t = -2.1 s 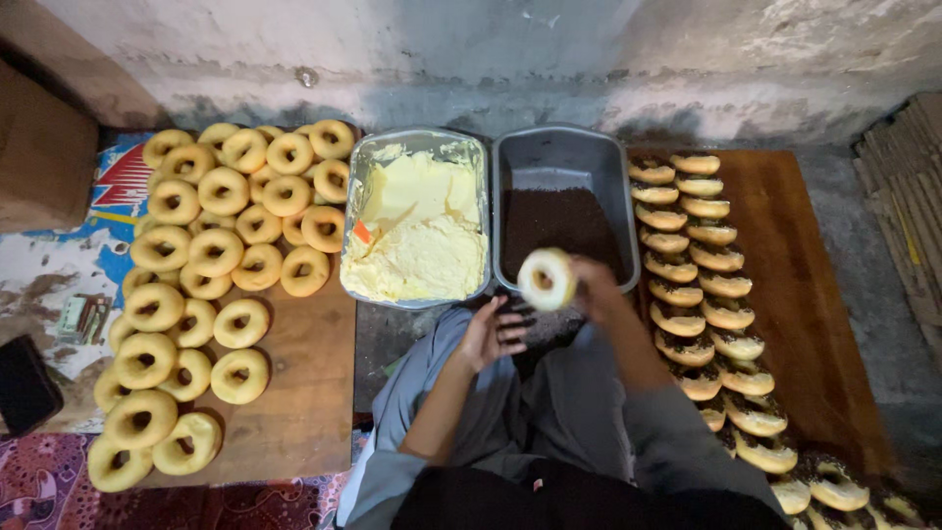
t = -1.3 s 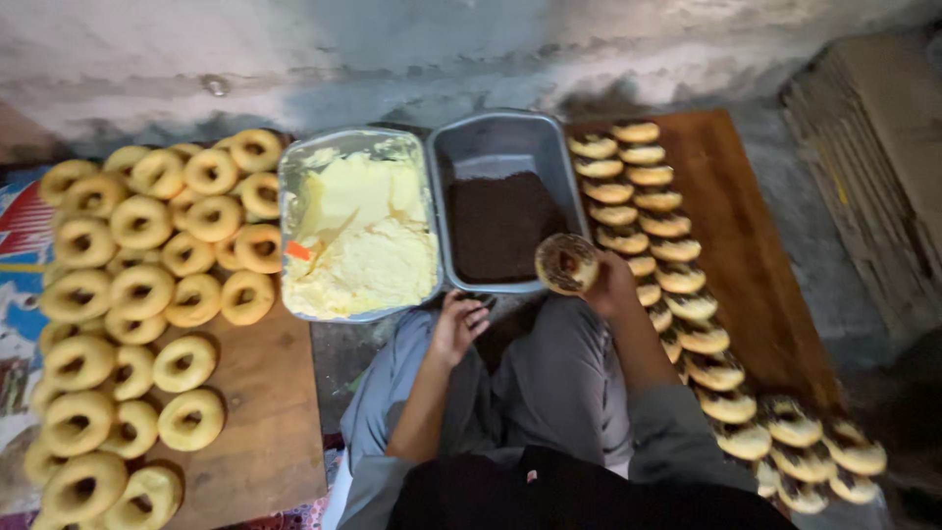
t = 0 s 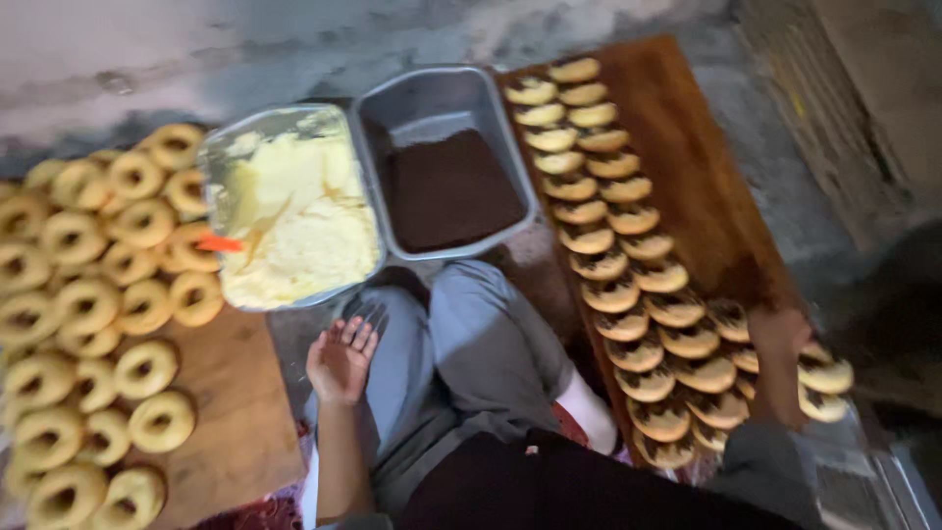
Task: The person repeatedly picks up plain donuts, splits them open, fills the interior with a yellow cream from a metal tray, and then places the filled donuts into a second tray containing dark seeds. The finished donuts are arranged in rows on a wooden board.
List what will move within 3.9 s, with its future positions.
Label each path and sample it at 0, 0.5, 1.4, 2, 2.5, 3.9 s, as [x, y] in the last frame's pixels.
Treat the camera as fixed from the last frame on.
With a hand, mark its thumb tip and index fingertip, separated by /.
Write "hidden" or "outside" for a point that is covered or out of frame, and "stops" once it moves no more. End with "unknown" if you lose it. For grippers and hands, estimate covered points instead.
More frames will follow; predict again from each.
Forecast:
ring donut: [46, 437] [46, 437] outside [211, 387] [236, 370] [333, 330]
ring donut: [38, 381] [38, 381] outside [242, 359] [257, 326] [435, 192]
left hand: [317, 338]/[335, 331] [109, 475]/[110, 487] [50, 427]/[5, 456] [248, 357]/[277, 336] [261, 344]/[285, 318] [331, 323]/[354, 300]
right hand: [753, 300]/[768, 293] [600, 279]/[600, 261] [433, 277]/[427, 265] [311, 359]/[288, 333] [322, 331]/[294, 314] [436, 204]/[433, 189]

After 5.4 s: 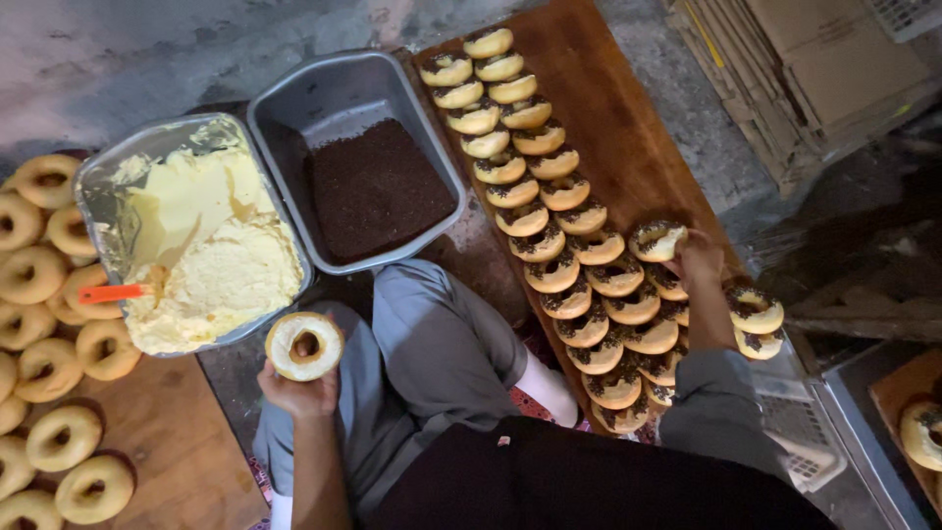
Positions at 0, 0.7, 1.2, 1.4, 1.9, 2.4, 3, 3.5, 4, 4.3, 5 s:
ring donut: [303, 346] [393, 321] [373, 211] [417, 214] [658, 201] [639, 216] [640, 219] [641, 218] [638, 234] stops
ring donut: [94, 489] [94, 489] [94, 489] [94, 489] [94, 489] [94, 489] [94, 489] [94, 489] [94, 489] [94, 489] outside
left hand: [265, 362]/[293, 326] [347, 310]/[367, 301] [273, 348]/[287, 330] [265, 349]/[280, 330] [258, 353]/[274, 329] [265, 351]/[278, 331] [265, 348]/[279, 329] [265, 350]/[278, 330] [216, 416]/[231, 406] outside outside
right hand: [677, 241]/[684, 228] [404, 277]/[389, 278] [379, 212]/[367, 201] [442, 199]/[424, 190] [673, 211]/[688, 186] [658, 232]/[674, 209] [644, 260]/[678, 202] [632, 241]/[672, 187] [619, 236]/[663, 187] [618, 233]/[661, 204] [509, 266]/[513, 251]

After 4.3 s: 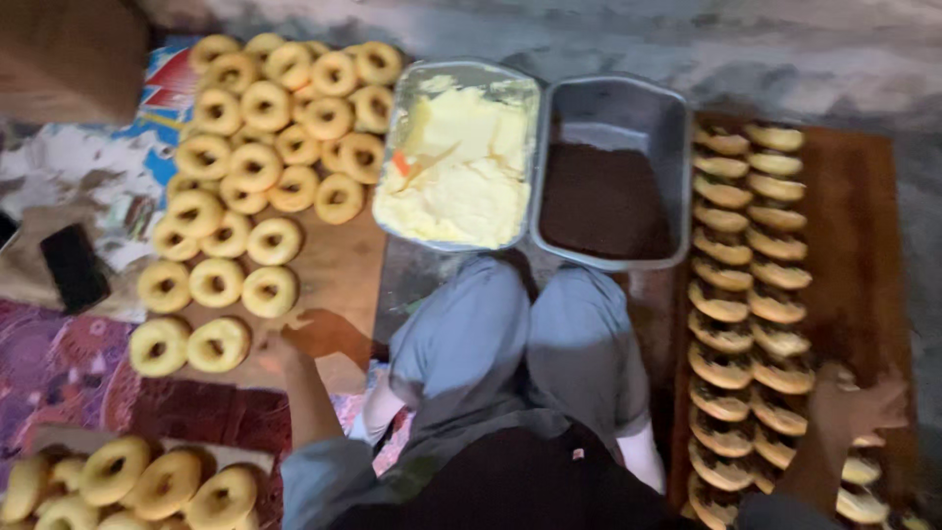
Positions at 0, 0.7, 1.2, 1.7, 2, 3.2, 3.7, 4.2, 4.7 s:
ring donut: [269, 290] [246, 336] [450, 345] [419, 284] [423, 280] [445, 275] [458, 274] [484, 272] [489, 279]
ring donut: [218, 344] [215, 344] [500, 335] [460, 200] [429, 234] [441, 242] [467, 275] [523, 250] [499, 251]
left hand: [271, 322]/[278, 323] [245, 336]/[185, 371] [442, 353]/[432, 329] [381, 277]/[409, 262] [385, 265]/[412, 248] [417, 269]/[439, 247] [425, 264]/[461, 249] [444, 261]/[482, 246] [457, 260]/[491, 245]
right hand: [830, 365]/[904, 366] [712, 326]/[728, 315] [502, 319]/[503, 296] [460, 232]/[448, 211] [446, 266]/[432, 242] [437, 276]/[435, 246] [485, 306]/[480, 274] [505, 292]/[509, 261] [503, 284]/[501, 253]

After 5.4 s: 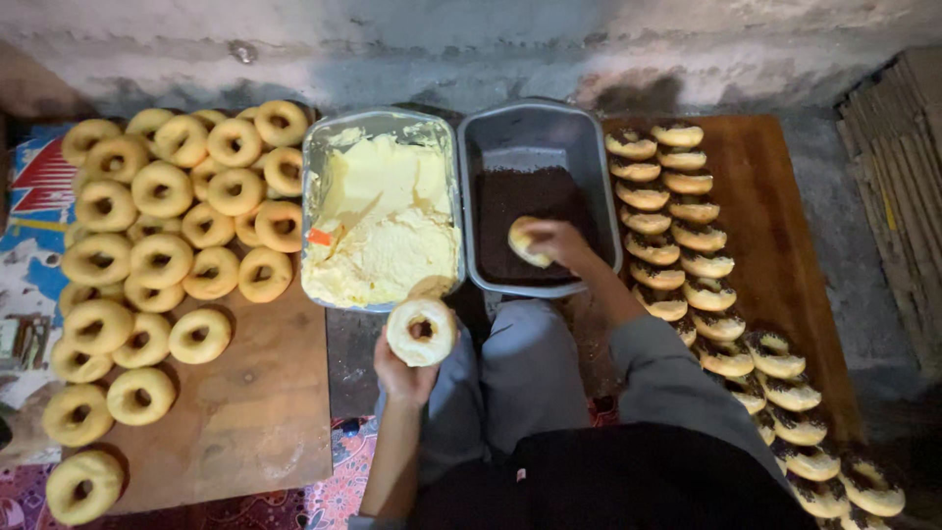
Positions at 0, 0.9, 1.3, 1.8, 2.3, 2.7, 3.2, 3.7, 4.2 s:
ring donut: [421, 331] [428, 321] [442, 318] [540, 337] [537, 246] [606, 268] [781, 283] [754, 292] [746, 318]
ring donut: [531, 241] [782, 306] [768, 313] [775, 330] stops
left hand: [382, 325]/[417, 301] [378, 322]/[411, 294] [393, 316]/[423, 290] [504, 297]/[524, 301] [423, 312]/[443, 306] [386, 320]/[413, 313] [249, 376]/[280, 359] [223, 426]/[249, 410] [205, 359]/[211, 354]
right hand: [531, 248]/[524, 226] [822, 317]/[818, 302] [797, 322]/[802, 320] [565, 298]/[540, 300] [534, 255]/[528, 240] [636, 256]/[615, 246] [804, 290]/[820, 280] [776, 296]/[786, 308] [687, 304]/[691, 288]

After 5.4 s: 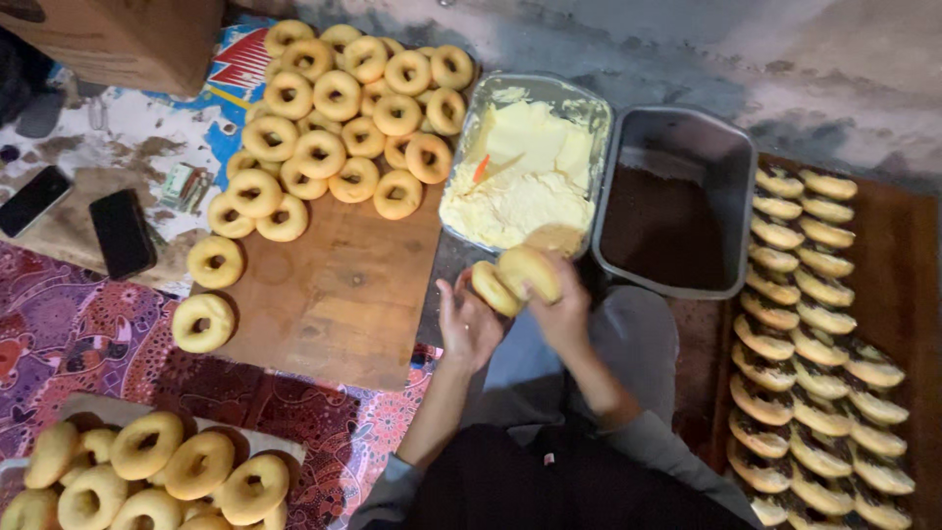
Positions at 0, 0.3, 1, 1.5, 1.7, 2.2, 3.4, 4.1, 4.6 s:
ring donut: [495, 289] [467, 281] [469, 269] [476, 270] [492, 264] [502, 271] [558, 283] [551, 274] [611, 276]
ring donut: [530, 274] [519, 308] [490, 264] [494, 253] [550, 209] [531, 257] [652, 234] [907, 312] [886, 328]
left hand: [435, 283]/[476, 269] [418, 282]/[447, 257] [438, 255]/[480, 247] [453, 257]/[484, 248] [461, 268]/[485, 252] [479, 269]/[502, 253] [514, 275]/[545, 266] [503, 267]/[529, 256] [554, 266]/[584, 264]
right hand: [522, 290]/[537, 266] [514, 329]/[501, 299] [497, 286]/[487, 267] [505, 280]/[494, 258] [534, 233]/[526, 215] [533, 289]/[535, 252] [656, 245]/[652, 231] [932, 327]/outside [861, 304]/[867, 304]

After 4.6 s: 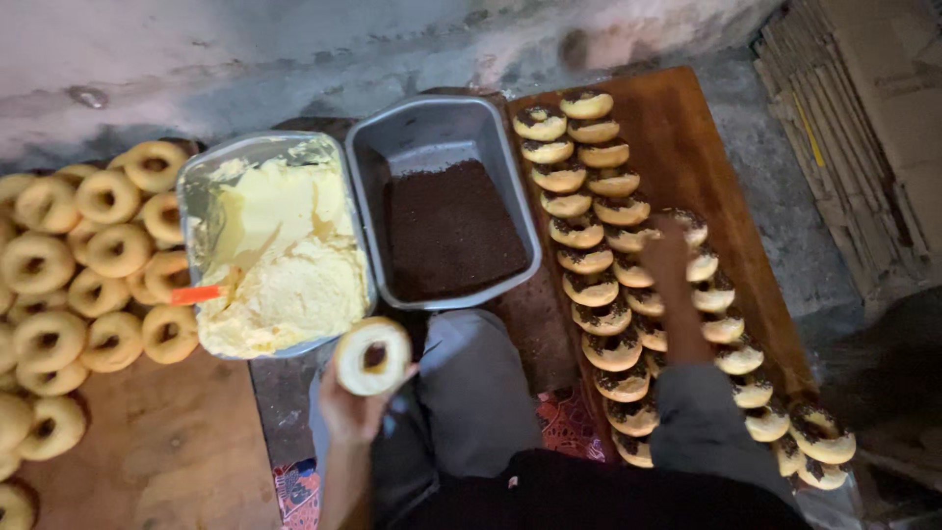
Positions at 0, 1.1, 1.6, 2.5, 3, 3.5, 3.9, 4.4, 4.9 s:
ring donut: [372, 356] [515, 261] [681, 196] [644, 237] stops
ring donut: outside outside outside outside outside [200, 411] [223, 403] [249, 405] [256, 398]
ring donut: outside outside outside outside outside [231, 357] [270, 344] [292, 300] [310, 297]
left hand: [330, 357]/[369, 332] [213, 433]/[237, 421] [163, 467]/[187, 446] outside outside [199, 403]/[186, 383] [201, 389]/[235, 359] [229, 395]/[258, 365] [245, 394]/[265, 369]
right hand: [653, 229]/[660, 224] [555, 242]/[535, 236] [709, 193]/[713, 178] [611, 262]/[621, 254] [593, 298]/[593, 288] [329, 361]/[327, 306] [296, 378]/[270, 354] [306, 349]/[286, 333] [300, 339]/[287, 320]

